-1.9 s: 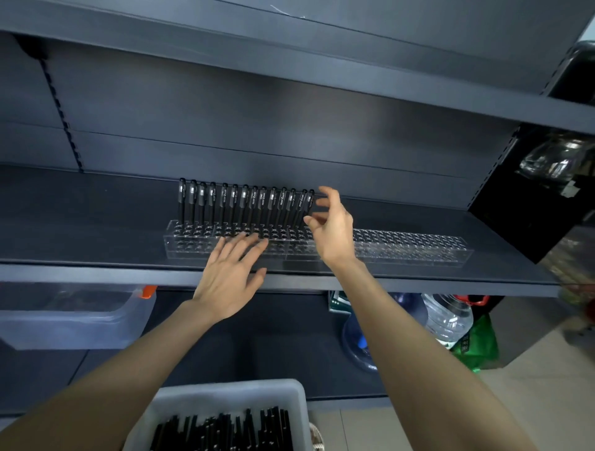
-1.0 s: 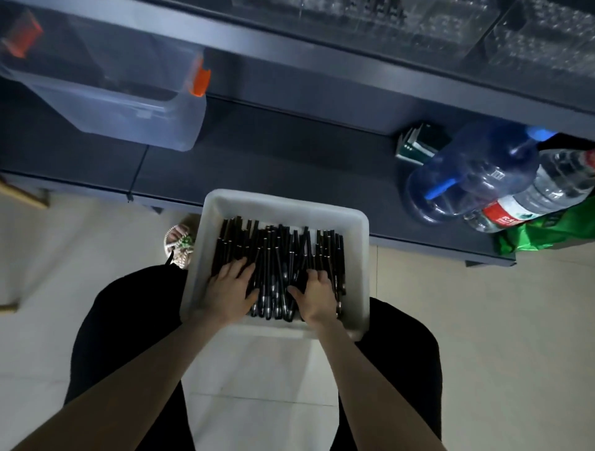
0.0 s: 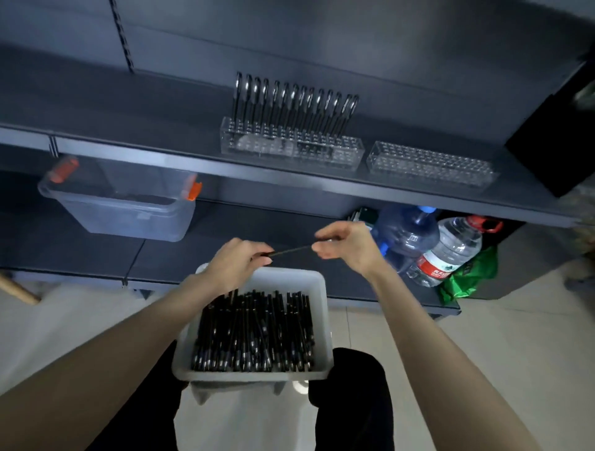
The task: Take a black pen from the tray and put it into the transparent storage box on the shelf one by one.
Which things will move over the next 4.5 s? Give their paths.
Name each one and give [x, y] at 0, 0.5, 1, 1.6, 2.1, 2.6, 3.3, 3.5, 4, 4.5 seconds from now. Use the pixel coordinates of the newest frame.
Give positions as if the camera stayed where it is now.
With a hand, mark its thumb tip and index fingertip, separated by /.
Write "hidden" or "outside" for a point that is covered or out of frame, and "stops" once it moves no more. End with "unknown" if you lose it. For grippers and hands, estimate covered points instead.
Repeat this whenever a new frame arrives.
black pen: [296, 249] [361, 146] [372, 104] [356, 117] stops
black pen: hidden hidden hidden hidden hidden hidden hidden [276, 316] [281, 280] [334, 189]
left hand: [268, 255]/[272, 250] [339, 181]/[331, 168] [313, 165]/[311, 144] [316, 161]/[309, 149] [312, 164]/[309, 139] [254, 291]/[254, 267] [239, 333]/[235, 313] [240, 329]/[237, 308] [263, 274]/[270, 263] [306, 218]/[310, 222]
right hand: [315, 251]/[315, 239] [371, 133]/[393, 108] [382, 99]/[393, 78] [363, 120]/[366, 98] [350, 146]/[357, 120] [287, 296]/[291, 276] [261, 334]/[269, 332] [269, 322]/[271, 328] [285, 297]/[281, 288] [344, 185]/[355, 170]

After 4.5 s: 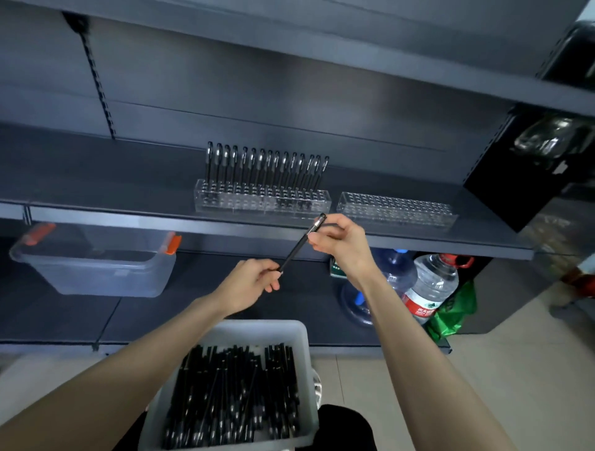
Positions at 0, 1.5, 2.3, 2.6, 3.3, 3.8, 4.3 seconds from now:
black pen: [301, 243] [327, 174] stops
black pen: hidden hidden hidden hidden [256, 378] [234, 366] [219, 241]
left hand: [277, 271]/[282, 275] [290, 212]/[286, 203] [247, 270]/[247, 249] [216, 351]/[216, 331] [215, 397]/[210, 379] [216, 358]/[220, 331] [201, 270]/[198, 264]
right hand: [309, 239]/[317, 225] [327, 172]/[333, 159] [291, 254]/[297, 235] [260, 351]/[265, 334] [244, 399]/[254, 399] [252, 362]/[250, 356] [225, 233]/[235, 217]

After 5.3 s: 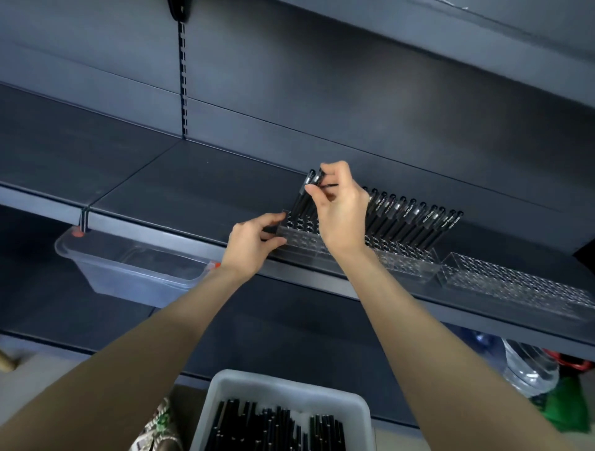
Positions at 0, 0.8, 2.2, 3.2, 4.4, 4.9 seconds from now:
black pen: hidden hidden hidden [300, 450] [363, 200] [321, 197]
left hand: [284, 238]/[283, 212] [283, 240]/[283, 212] outside/[244, 449] outside/[277, 439] [287, 247]/[282, 217] [286, 234]/[281, 212]
right hand: [310, 184]/[320, 169] [309, 186]/[311, 167] outside outside [363, 198]/[389, 174] [320, 194]/[332, 170]

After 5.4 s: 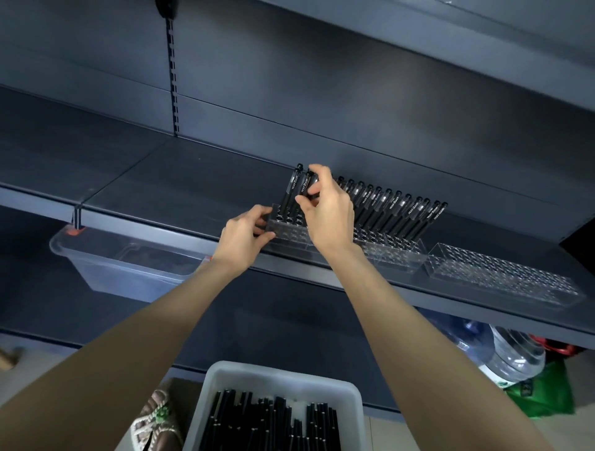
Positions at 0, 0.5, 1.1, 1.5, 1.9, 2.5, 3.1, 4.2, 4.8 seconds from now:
black pen: hidden hidden hidden [277, 431] [296, 422] [305, 316] [336, 196] [310, 196] [310, 196]
left hand: [273, 231]/[270, 208] [259, 329]/[257, 299] outside/[244, 436] outside/[247, 439] [260, 429]/[258, 397] [274, 345]/[274, 334] [279, 240]/[270, 209] [267, 232]/[260, 207] [256, 434]/[253, 400]
right hand: [301, 194]/[311, 164] [309, 315]/[318, 289] outside/[293, 449] outside [305, 439]/[297, 425] [337, 324]/[341, 302] [344, 186]/[362, 168] [315, 202]/[327, 170] outside/[305, 429]

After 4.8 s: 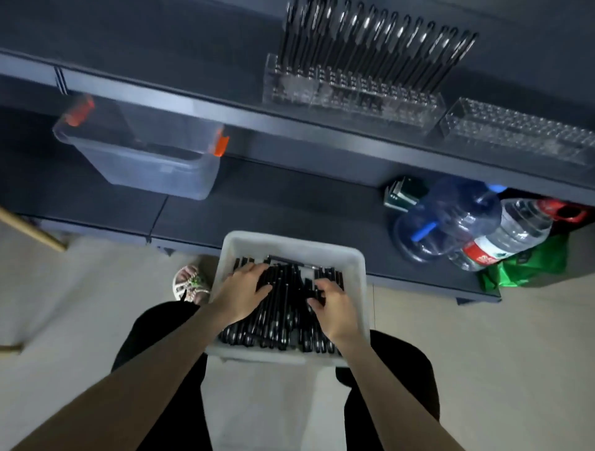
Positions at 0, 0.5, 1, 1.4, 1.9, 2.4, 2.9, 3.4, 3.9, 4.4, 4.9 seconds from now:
black pen: hidden hidden [300, 289] [327, 218] [339, 82] [343, 16] [333, 31] [326, 37] stops
left hand: [271, 280]/[267, 258] [270, 318]/[266, 296] [274, 299]/[278, 279] [290, 227]/[296, 212] [307, 129]/[303, 101] [281, 92]/[272, 58] [276, 85]/[272, 64] [275, 87]/[271, 63] [270, 149]/[263, 121] [265, 308]/[264, 281] [265, 316]/[260, 293]
right hand: [310, 296]/[314, 280] [303, 305]/[313, 300] [318, 302]/[320, 301] [349, 218]/[356, 200] [357, 60]/[385, 17] outside [336, 22]/outside [327, 33]/[333, 1] [317, 135]/[329, 107] [293, 319]/[302, 296] [294, 310]/[294, 304]

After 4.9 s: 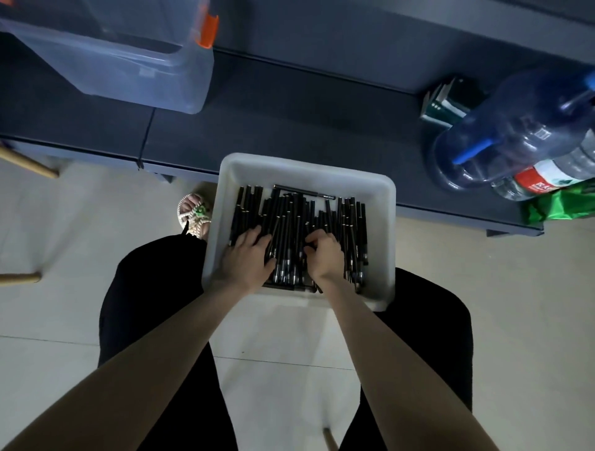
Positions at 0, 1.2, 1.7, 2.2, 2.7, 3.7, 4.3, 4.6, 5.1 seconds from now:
black pen: [311, 232] [355, 68] outside outside outside outside outside outside hidden
left hand: [274, 253]/[268, 227] outside outside outside outside outside outside [287, 74]/[278, 15] [281, 249]/[277, 214]
right hand: [308, 246]/[308, 239] [338, 66]/[349, 29] outside outside outside outside outside [365, 74]/[384, 16] [319, 252]/[325, 224]

